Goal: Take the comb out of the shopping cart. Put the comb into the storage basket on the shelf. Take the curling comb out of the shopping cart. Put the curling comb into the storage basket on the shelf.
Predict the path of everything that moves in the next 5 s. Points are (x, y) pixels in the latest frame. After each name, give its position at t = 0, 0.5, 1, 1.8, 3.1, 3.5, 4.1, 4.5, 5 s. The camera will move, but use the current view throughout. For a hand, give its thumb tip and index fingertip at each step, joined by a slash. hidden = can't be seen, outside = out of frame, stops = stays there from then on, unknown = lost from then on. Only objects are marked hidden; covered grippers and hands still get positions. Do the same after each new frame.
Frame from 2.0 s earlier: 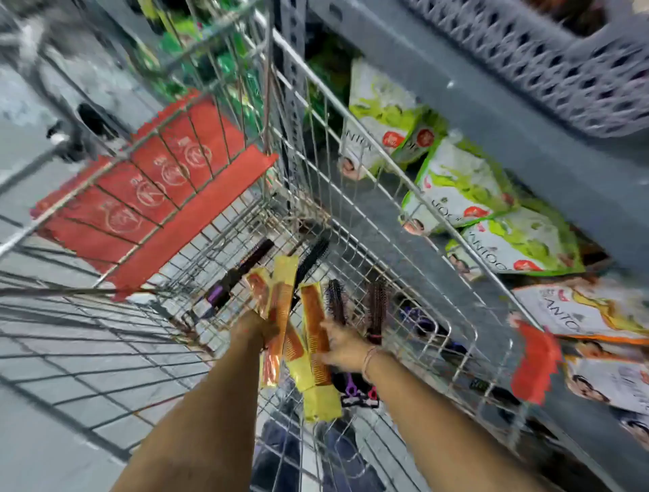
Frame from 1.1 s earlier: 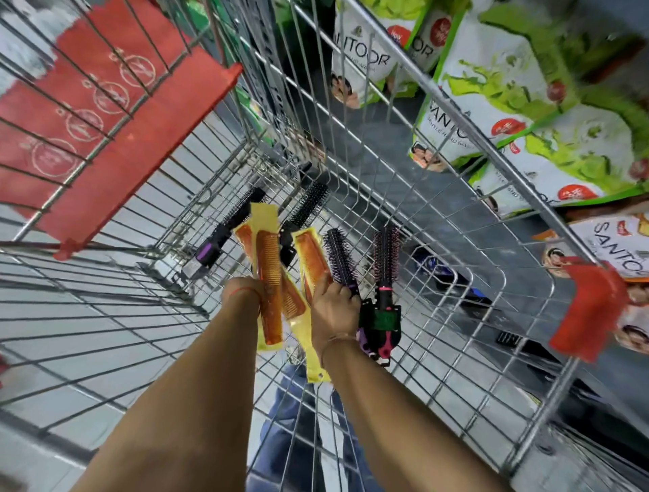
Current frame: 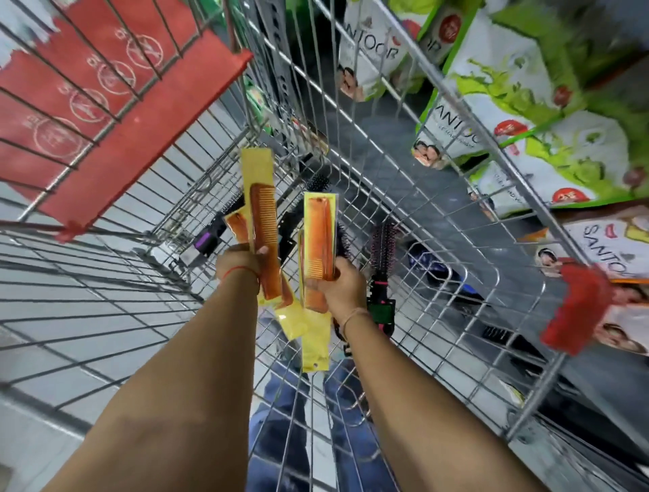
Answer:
orange comb in yellow sleeve: (264, 228) (319, 54) hidden outside hidden hidden hidden hidden hidden
orange comb in yellow sleeve: (318, 266) (521, 136) hidden hidden hidden hidden hidden hidden hidden
round curling brush with purple handle: (342, 249) (342, 249) (342, 249) (342, 249) (342, 249) (341, 256) (338, 271) outside hidden
left hand: (266, 246)/(256, 247) (300, 135)/(285, 139) unknown
right hand: (306, 279)/(317, 271) (501, 185)/(516, 179) unknown

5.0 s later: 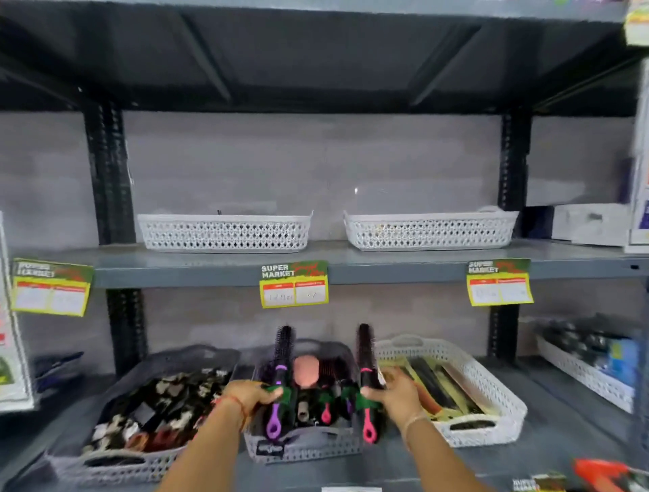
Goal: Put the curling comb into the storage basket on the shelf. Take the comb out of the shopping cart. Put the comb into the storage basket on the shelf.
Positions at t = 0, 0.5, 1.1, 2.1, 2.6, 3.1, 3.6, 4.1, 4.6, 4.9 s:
orange comb in yellow sleeve: hidden hidden hidden outside outside outside (328, 411) (379, 396) (414, 386) hidden
orange comb in yellow sleeve: hidden hidden hidden outside outside outside (382, 394) (472, 374) (463, 376) hidden
round curling brush with purple handle: (280, 382) (293, 384) (286, 402) stops
round curling brush with pink handle: (368, 382) (339, 381) (328, 390) hidden hidden (333, 398) stops
left hand: (275, 404)/(277, 405) (281, 364)/(271, 383) (276, 391)/(258, 402) outside outside outside (324, 433)/(323, 426) unknown
right hand: (368, 403)/(376, 378) (345, 382)/(348, 379) (330, 394)/(339, 382) outside outside outside (387, 406)/(393, 400) (471, 382)/(464, 370) (460, 376)/(461, 364) (372, 357)/(380, 348)

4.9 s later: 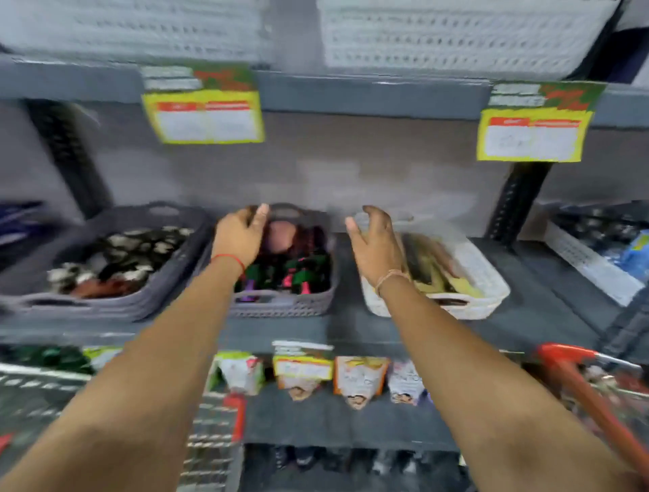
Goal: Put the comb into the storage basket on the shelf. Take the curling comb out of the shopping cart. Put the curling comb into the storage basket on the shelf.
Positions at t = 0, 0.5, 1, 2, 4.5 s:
round curling brush with purple handle: outside outside outside outside (247, 248)
black curling brush with teal handle: outside outside outside outside (323, 248)
left hand: (262, 206)/(259, 221) outside outside outside (233, 249)/(229, 254)
right hand: (349, 221)/(363, 213) (51, 403)/(78, 374) outside outside/(161, 478) (328, 251)/(330, 249)

